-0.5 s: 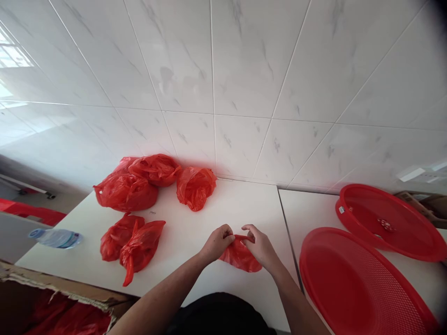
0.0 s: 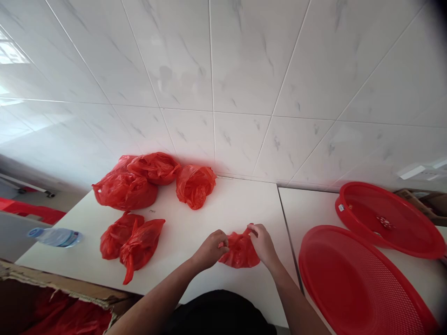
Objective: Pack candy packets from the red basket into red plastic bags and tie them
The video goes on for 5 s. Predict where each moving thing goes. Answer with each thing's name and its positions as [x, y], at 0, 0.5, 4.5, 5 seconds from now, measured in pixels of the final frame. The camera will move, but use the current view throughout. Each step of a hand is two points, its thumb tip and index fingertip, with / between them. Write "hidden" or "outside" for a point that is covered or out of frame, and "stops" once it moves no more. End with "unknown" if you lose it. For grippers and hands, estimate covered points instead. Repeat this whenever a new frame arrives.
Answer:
left hand: [225, 251]/[225, 252] [231, 265]/[232, 249] unknown
right hand: [252, 233]/[247, 227] [261, 239]/[264, 227] unknown

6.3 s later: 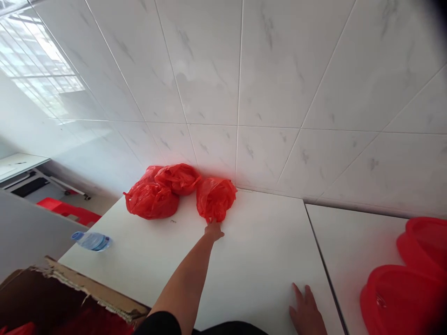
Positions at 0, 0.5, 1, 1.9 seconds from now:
stack of empty red plastic bags: [215, 198] [212, 209] stops
red plastic bag: hidden [216, 232] [226, 239] [257, 260]
left hand: [222, 233]/[222, 221] [220, 254]/[223, 237] [226, 245]/[223, 229] [229, 243]/[231, 245]
right hand: [295, 308]/[296, 287] [294, 309]/[296, 287] [278, 299]/[279, 280] [285, 264]/[280, 262]

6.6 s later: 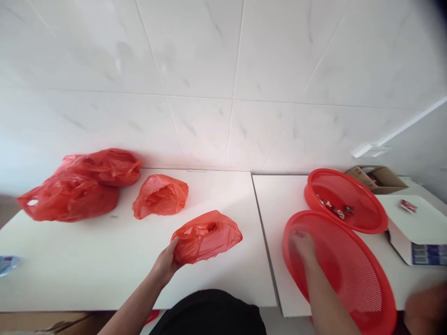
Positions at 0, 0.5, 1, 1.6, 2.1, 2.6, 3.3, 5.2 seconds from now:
red plastic bag: [206, 236] [202, 237] [197, 238] [200, 238] [190, 239] [192, 263] [201, 256] [148, 252]
handful of candy packets: hidden [216, 243] [194, 231] [193, 238] [195, 238] hidden hidden hidden

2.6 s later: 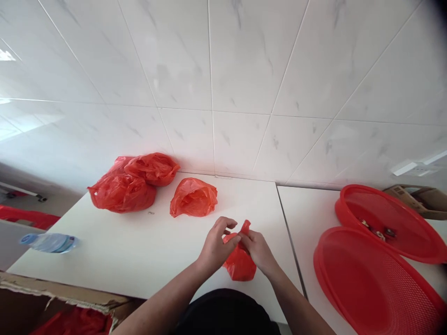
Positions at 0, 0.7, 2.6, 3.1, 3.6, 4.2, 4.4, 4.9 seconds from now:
red plastic bag: [240, 260] [241, 256] [187, 247] [175, 258] [157, 248] [136, 237] [132, 237] [132, 237]
left hand: [236, 238]/[239, 230] [232, 241]/[231, 245] [174, 253]/[178, 245] [169, 255]/[166, 254] unknown
right hand: [239, 233]/[243, 247] [245, 246]/[238, 240] [255, 263]/[255, 263] [256, 263]/[256, 262] [255, 261]/[256, 262] stops

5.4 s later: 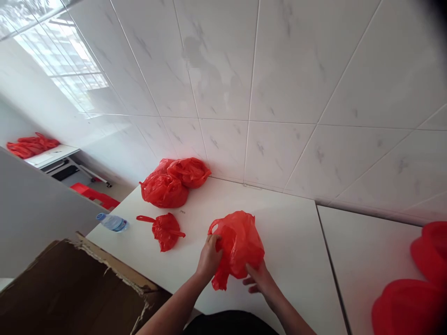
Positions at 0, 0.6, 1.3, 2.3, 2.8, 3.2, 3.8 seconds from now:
stack of empty red plastic bags: [241, 236] [245, 212] stops
red plastic bag: [225, 261] [239, 264] [262, 257] [263, 276] [261, 276] [259, 274] [258, 279]
left hand: [218, 250]/[222, 240] [227, 251]/[226, 236] [232, 251]/[231, 248] [257, 271]/[269, 274] [243, 273]/[252, 268] [244, 276]/[253, 274] [230, 274]/[230, 257]
right hand: [248, 261]/[252, 253] [262, 258]/[252, 253] [311, 261]/[312, 257] [261, 276]/[269, 277] [270, 277]/[272, 280] [282, 252]/[281, 259] [319, 268]/[310, 266]

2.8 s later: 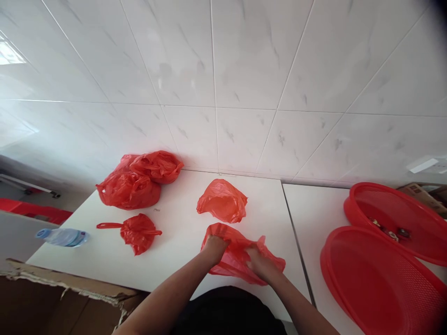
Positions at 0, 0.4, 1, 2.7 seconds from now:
red plastic bag: [239, 254] [237, 253] [236, 257] [244, 244]
left hand: [223, 256]/[231, 249] [224, 258]/[232, 254] [210, 259]/[210, 244] [218, 248]/[208, 236]
right hand: [246, 252]/[248, 255] [255, 229]/[255, 235] [284, 235]/[277, 235] unknown

